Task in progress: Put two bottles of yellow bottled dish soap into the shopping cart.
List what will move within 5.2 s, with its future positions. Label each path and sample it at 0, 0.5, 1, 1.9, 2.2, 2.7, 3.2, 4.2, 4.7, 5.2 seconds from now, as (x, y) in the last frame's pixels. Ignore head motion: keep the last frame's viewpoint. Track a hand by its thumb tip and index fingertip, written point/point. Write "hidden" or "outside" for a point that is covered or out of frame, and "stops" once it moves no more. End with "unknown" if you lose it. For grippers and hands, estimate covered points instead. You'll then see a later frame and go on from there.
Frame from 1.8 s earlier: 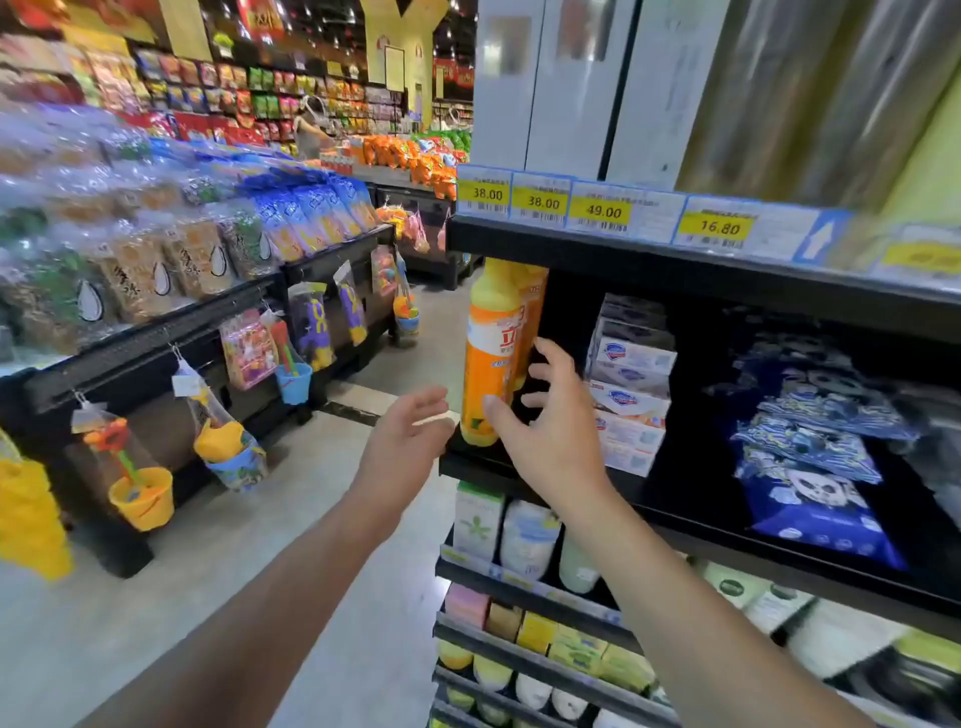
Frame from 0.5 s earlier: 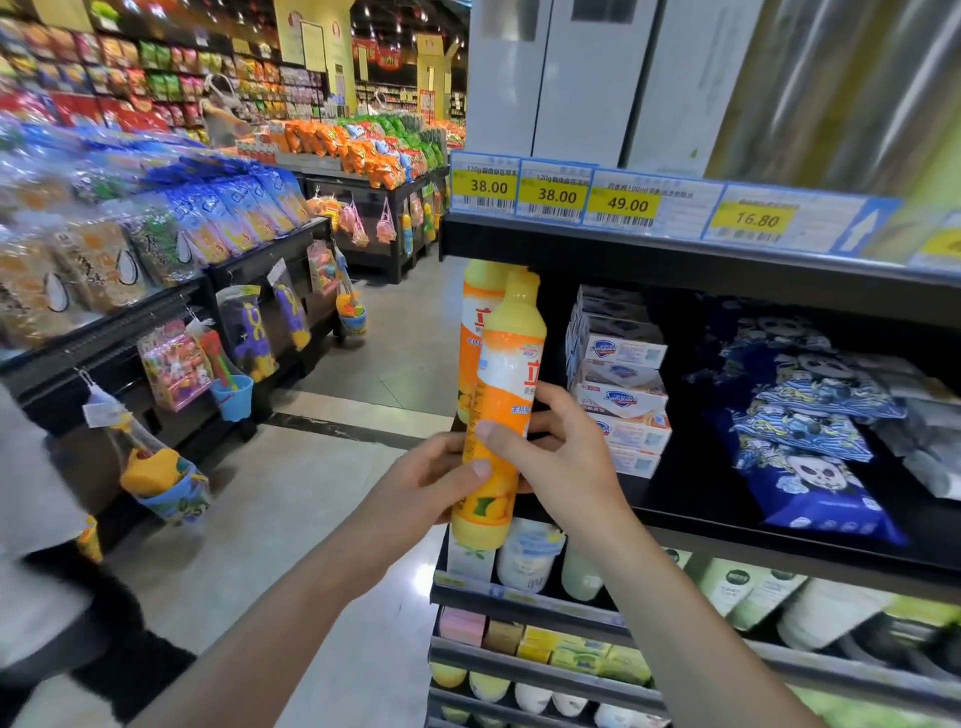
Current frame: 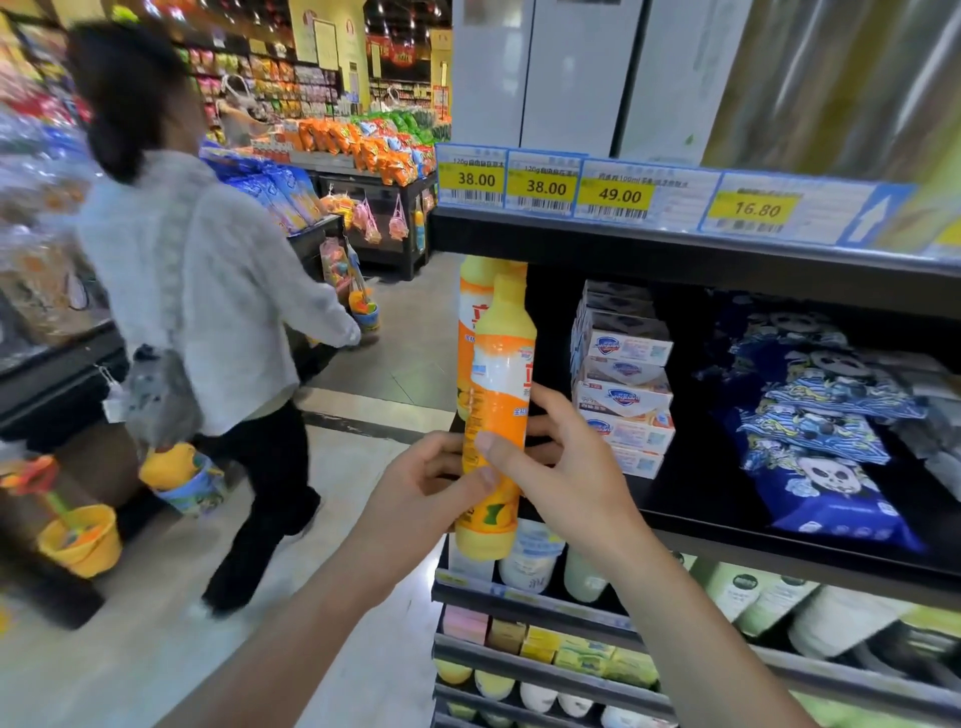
yellow dish soap bottle with orange label: (497, 416) (501, 427) (511, 445) (506, 462) (508, 456) (521, 453) (511, 459) (512, 464) (533, 460) (534, 459)
left hand: (492, 469)/(488, 447) (512, 479)/(490, 455) (502, 491)/(506, 456) (512, 492)/(511, 462) (514, 495)/(506, 457) (532, 501)/(515, 460) (505, 501)/(516, 467) (522, 503)/(504, 462) (550, 493)/(533, 456) (546, 499)/(526, 455)
right hand: (482, 434)/(507, 378) (477, 444)/(519, 384) (493, 461)/(528, 403) (502, 461)/(554, 396) (489, 459)/(541, 395) (494, 458)/(530, 409) (492, 473)/(517, 412) (489, 459)/(522, 416) (519, 440)/(542, 409) (535, 448)/(546, 410)

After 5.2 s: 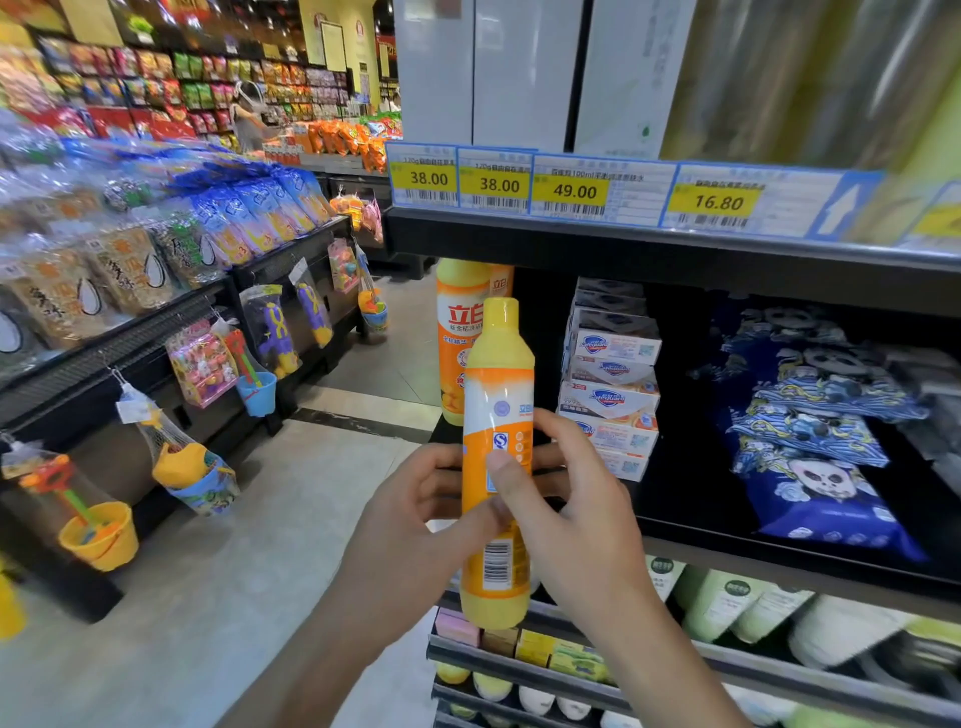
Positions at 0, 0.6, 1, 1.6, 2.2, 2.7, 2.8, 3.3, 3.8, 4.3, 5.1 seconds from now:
yellow dish soap bottle with orange label: (497, 465) (506, 478) (513, 482) (510, 487) (575, 503) (755, 426) (754, 415) (728, 401) stops
yellow dish soap bottle with orange label: (458, 338) (458, 338) (458, 338) (458, 338) (458, 338) (458, 338) (458, 338) (463, 333) (470, 345) (496, 388) (508, 430)
left hand: (506, 507)/(494, 460) (519, 515)/(494, 469) (513, 510)/(490, 461) (515, 553)/(486, 486) (557, 548)/(512, 490) (490, 441)/(471, 414) (486, 437)/(459, 404) (493, 386)/(446, 343) (501, 409)/(465, 382) (529, 489)/(487, 443) (514, 490)/(511, 456)
right hand: (497, 454)/(513, 414) (481, 469)/(516, 428) (503, 462)/(507, 431) (514, 499)/(502, 445) (565, 523)/(557, 453) (735, 429)/(745, 395) (727, 426)/(742, 387) (700, 396)/(745, 358) (557, 437)/(571, 406) (461, 421)/(503, 376) (484, 421)/(504, 393)

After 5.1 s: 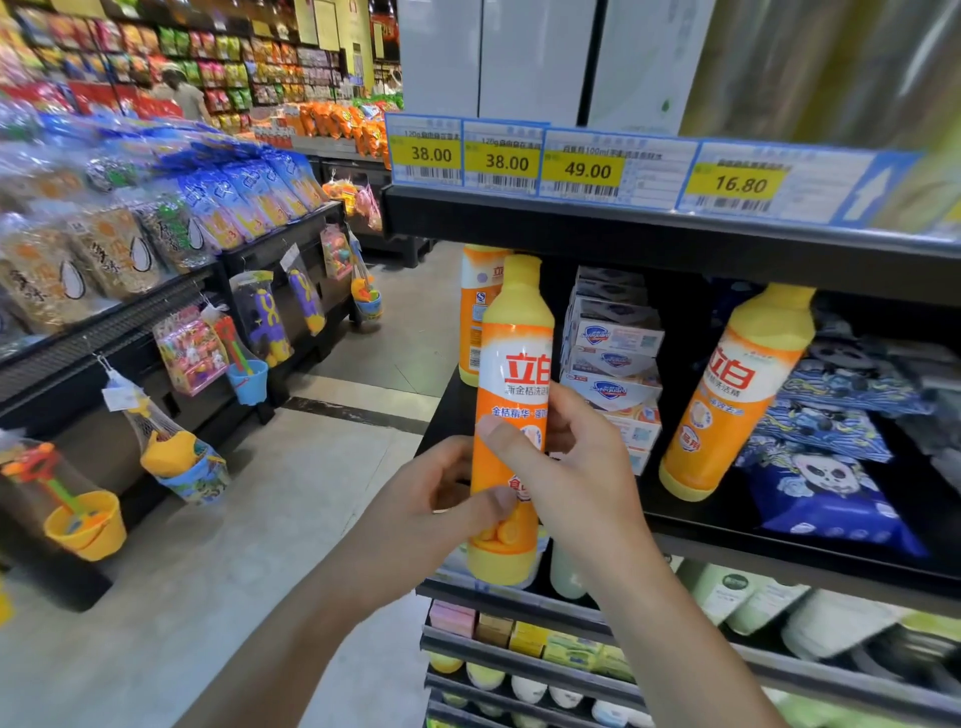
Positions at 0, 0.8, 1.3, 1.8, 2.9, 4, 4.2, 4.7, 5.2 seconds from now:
yellow dish soap bottle with orange label: (510, 423) (522, 432) (527, 431) (531, 432) (539, 443) (547, 458) (550, 459) (562, 467) (564, 474)
left hand: (516, 486)/(512, 450) (556, 488)/(513, 445) (555, 482)/(533, 429) (537, 483)/(527, 445) (569, 511)/(521, 445) (562, 498)/(552, 467) (566, 498)/(550, 460) (560, 499)/(557, 465) (556, 506)/(577, 503)
right hand: (485, 414)/(506, 385) (481, 424)/(545, 366) (499, 423)/(541, 368) (512, 412)/(565, 363) (509, 433)/(556, 386) (540, 417)/(586, 379) (518, 421)/(579, 384) (524, 434)/(582, 393) (536, 444)/(581, 408)

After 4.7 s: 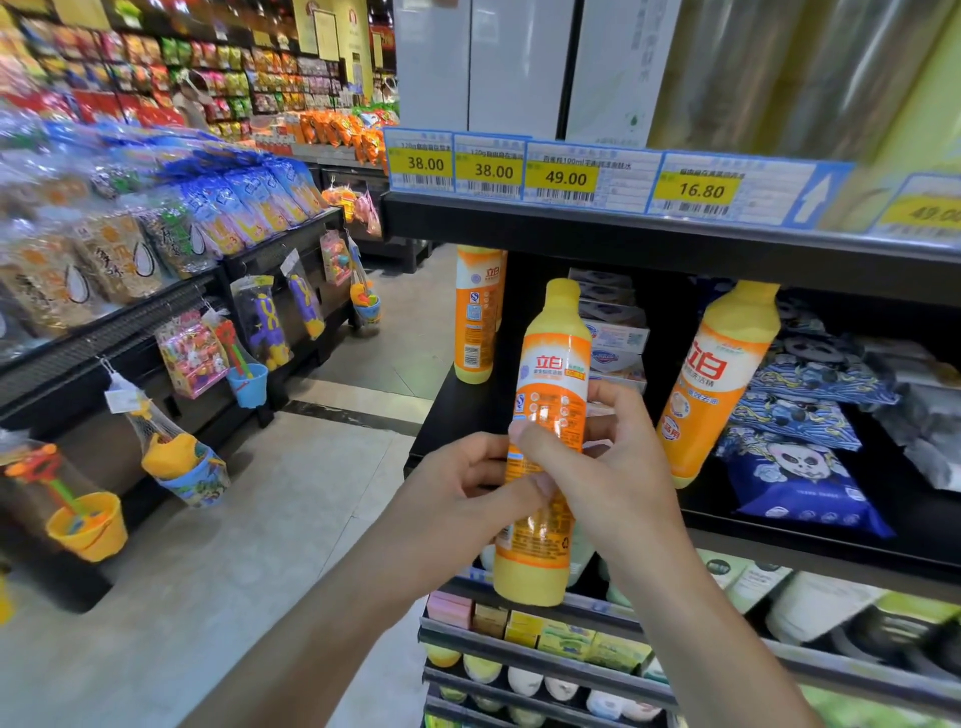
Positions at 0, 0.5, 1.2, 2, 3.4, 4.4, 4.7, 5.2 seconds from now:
yellow dish soap bottle with orange label: (710, 384) (710, 384) (710, 384) (710, 384) (710, 384) outside hidden hidden
yellow dish soap bottle with orange label: (545, 444) (547, 451) (546, 452) (559, 456) (555, 461) outside hidden hidden
left hand: (545, 477)/(543, 449) (542, 485)/(562, 483) (550, 485)/(555, 464) (568, 500)/(547, 466) (569, 491)/(542, 440) outside unknown
right hand: (512, 417)/(566, 381) (523, 427)/(565, 395) (504, 426)/(579, 364) (534, 446)/(575, 372) (694, 392)/(798, 355) outside unknown

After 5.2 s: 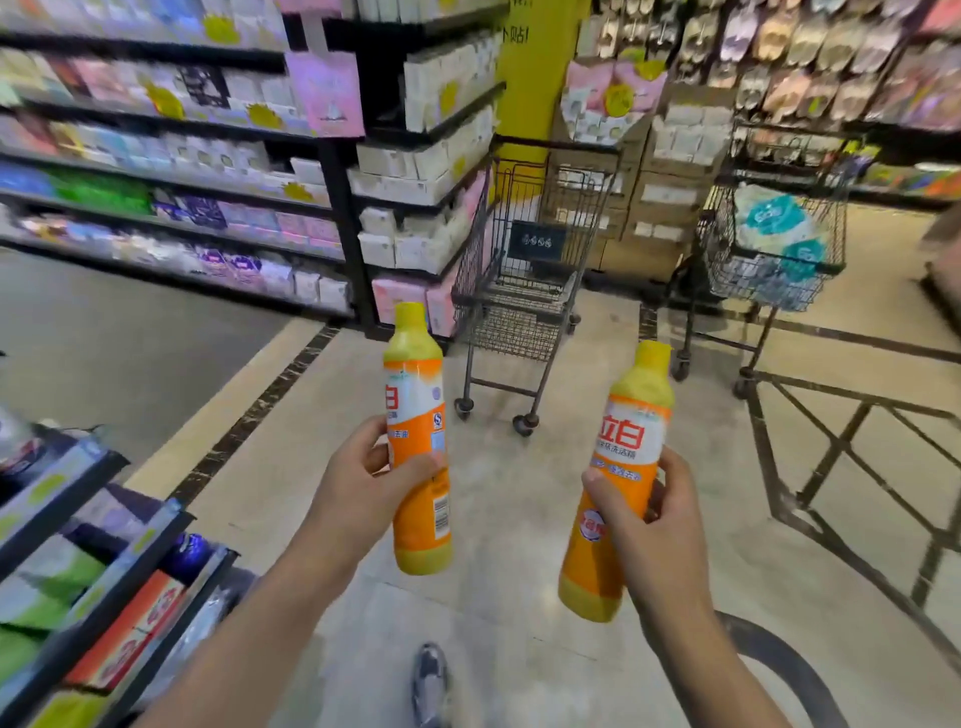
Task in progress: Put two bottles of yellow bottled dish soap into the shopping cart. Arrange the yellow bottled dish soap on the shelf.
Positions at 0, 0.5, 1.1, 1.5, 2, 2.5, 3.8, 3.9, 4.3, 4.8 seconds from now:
yellow dish soap bottle with orange label: (619, 483) (555, 269) (550, 217) (533, 245) (520, 307) (510, 298) (509, 177) (509, 177) hidden hidden
yellow dish soap bottle with orange label: (417, 440) (467, 239) (501, 188) (504, 227) (497, 288) (496, 292) (500, 171) (500, 171) hidden hidden
left hand: (437, 442)/(415, 416) (477, 257)/(464, 240) (505, 204)/(499, 195) (511, 233)/(506, 230) (504, 293)/(496, 295) (500, 297)/(489, 300) (441, 148)/(442, 141) (424, 158)/(423, 153) (369, 220)/(366, 207) (179, 635)/(147, 637)
right hand: (588, 469)/(636, 438) (540, 262)/(569, 253) (539, 212)/(555, 212) (523, 240)/(534, 241) (515, 301)/(524, 305) (505, 294)/(513, 299) (465, 158)/(461, 153) (448, 155)/(445, 148) (386, 197)/(388, 185) (229, 521)/(238, 521)

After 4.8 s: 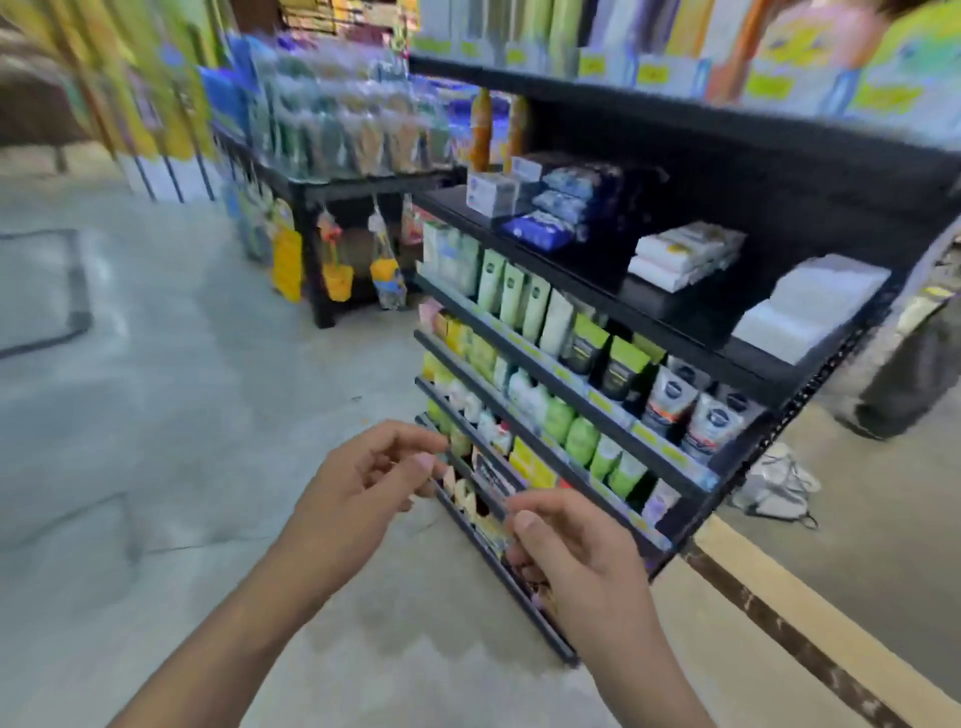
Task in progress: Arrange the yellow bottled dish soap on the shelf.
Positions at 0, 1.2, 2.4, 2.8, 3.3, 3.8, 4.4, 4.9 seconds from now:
yellow dish soap bottle with orange label: (480, 131) (480, 131) (473, 143) (441, 142) (426, 160) stops
left hand: (434, 462)/(445, 450) (391, 174)/(400, 172) (430, 188)/(442, 182) (428, 157)/(440, 153) (419, 155)/(435, 160) (417, 152)/(433, 157) (431, 159)/(437, 152) (422, 148)/(437, 151)
right hand: (520, 516)/(507, 516) (436, 168)/(444, 155) (464, 144)/(489, 126) (433, 143)/(450, 126) (414, 159)/(431, 143) (410, 157)/(430, 143) (407, 164)/(439, 149) (412, 163)/(436, 153)

